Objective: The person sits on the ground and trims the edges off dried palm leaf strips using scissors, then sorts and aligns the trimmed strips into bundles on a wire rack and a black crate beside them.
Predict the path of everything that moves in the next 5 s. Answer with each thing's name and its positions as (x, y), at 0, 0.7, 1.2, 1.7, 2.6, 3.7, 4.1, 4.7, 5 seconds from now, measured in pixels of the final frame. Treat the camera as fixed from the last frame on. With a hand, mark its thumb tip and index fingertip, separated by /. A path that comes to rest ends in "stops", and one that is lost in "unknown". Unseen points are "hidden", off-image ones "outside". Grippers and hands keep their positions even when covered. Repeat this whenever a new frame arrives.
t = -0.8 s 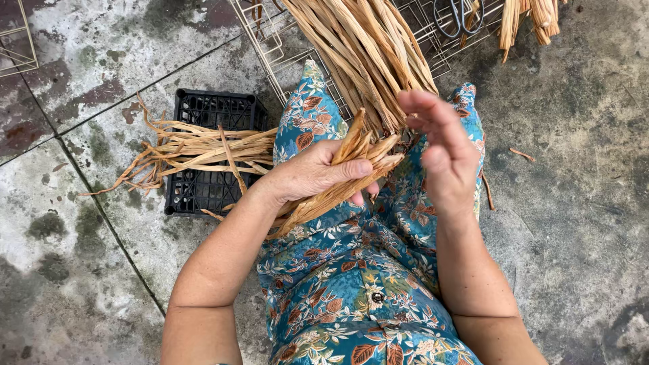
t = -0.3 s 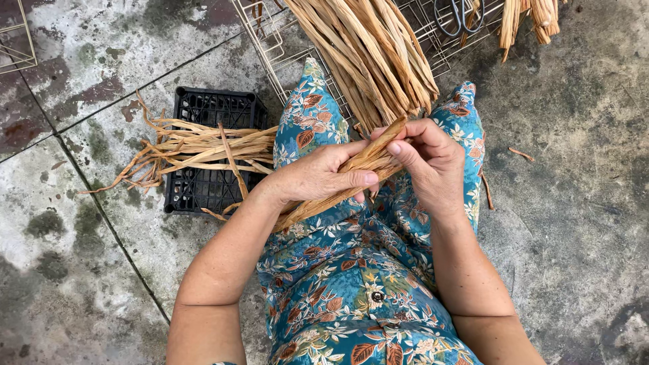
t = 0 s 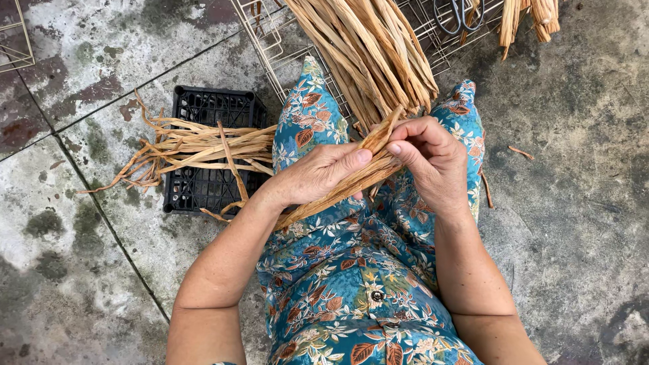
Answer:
bundle of dried palm leaf strips: (343, 180) (334, 187) (326, 182) (323, 210) (350, 27) hidden hidden hidden hidden
bundle of dried palm leaf strips: hidden hidden hidden hidden hidden hidden hidden (185, 141) (115, 123)
left hand: (367, 155)/(383, 156) (369, 181)/(375, 172) (361, 174)/(364, 167) (335, 234)/(351, 204) (315, 1)/outside (193, 161)/(185, 155) (206, 148)/(203, 111) (193, 143)/(182, 139) (122, 129)/(113, 126)
right hand: (395, 144)/(397, 138) (379, 149)/(366, 110) (361, 178)/(361, 118) (373, 203)/(367, 172) (406, 83)/(424, 66) (425, 66)/(438, 45) (430, 63)/(435, 51) (439, 64)/(438, 57) (443, 74)/(443, 61)

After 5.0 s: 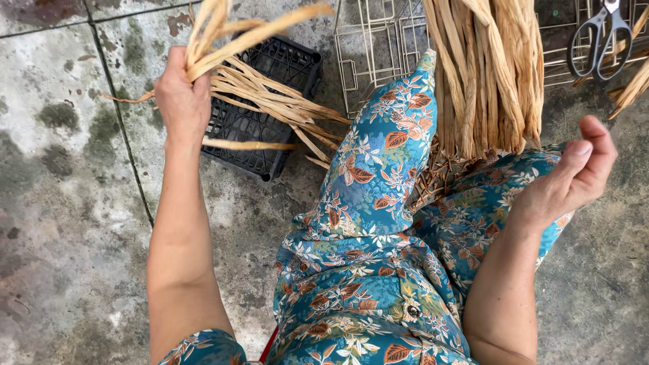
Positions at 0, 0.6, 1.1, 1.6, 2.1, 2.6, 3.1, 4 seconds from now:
bundle of dried palm leaf strips: (201, 56) (369, 170) (416, 183) (461, 214) (446, 214) (407, 177) (424, 180) (435, 226)
left hand: (205, 65)/(198, 59) (375, 193)/(358, 163) (402, 206)/(401, 192) (377, 249)/(384, 212) (425, 224)/(428, 214) (410, 182)/(416, 181) (436, 199)/(441, 182) (445, 225)/(444, 213)
right hand: (585, 139)/(584, 122) (401, 210)/(387, 149) (415, 192)/(413, 175) (504, 202)/(490, 170) (477, 209)/(507, 161) (396, 237)/(401, 211) (401, 247)/(407, 214) (585, 250)/(526, 177)

